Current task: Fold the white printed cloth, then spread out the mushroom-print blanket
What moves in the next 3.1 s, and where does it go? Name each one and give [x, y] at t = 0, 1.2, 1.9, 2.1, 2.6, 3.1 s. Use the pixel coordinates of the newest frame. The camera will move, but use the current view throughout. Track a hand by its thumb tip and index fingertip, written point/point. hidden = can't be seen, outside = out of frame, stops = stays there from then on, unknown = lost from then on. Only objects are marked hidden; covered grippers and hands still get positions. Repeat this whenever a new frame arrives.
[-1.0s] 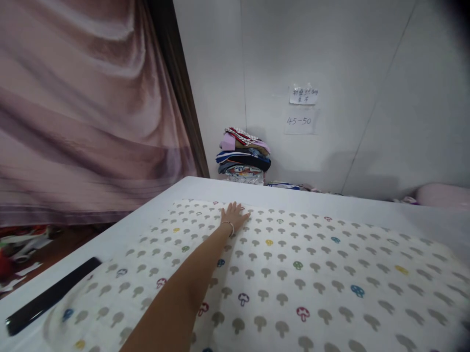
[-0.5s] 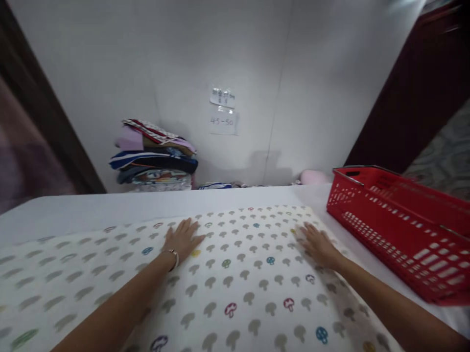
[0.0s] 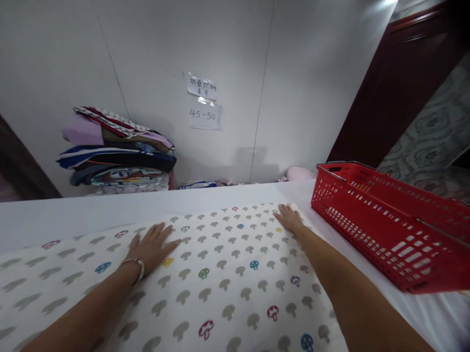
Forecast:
left hand: [176, 242]/[171, 227] [169, 236]/[163, 223] [88, 261]/[77, 253] unknown

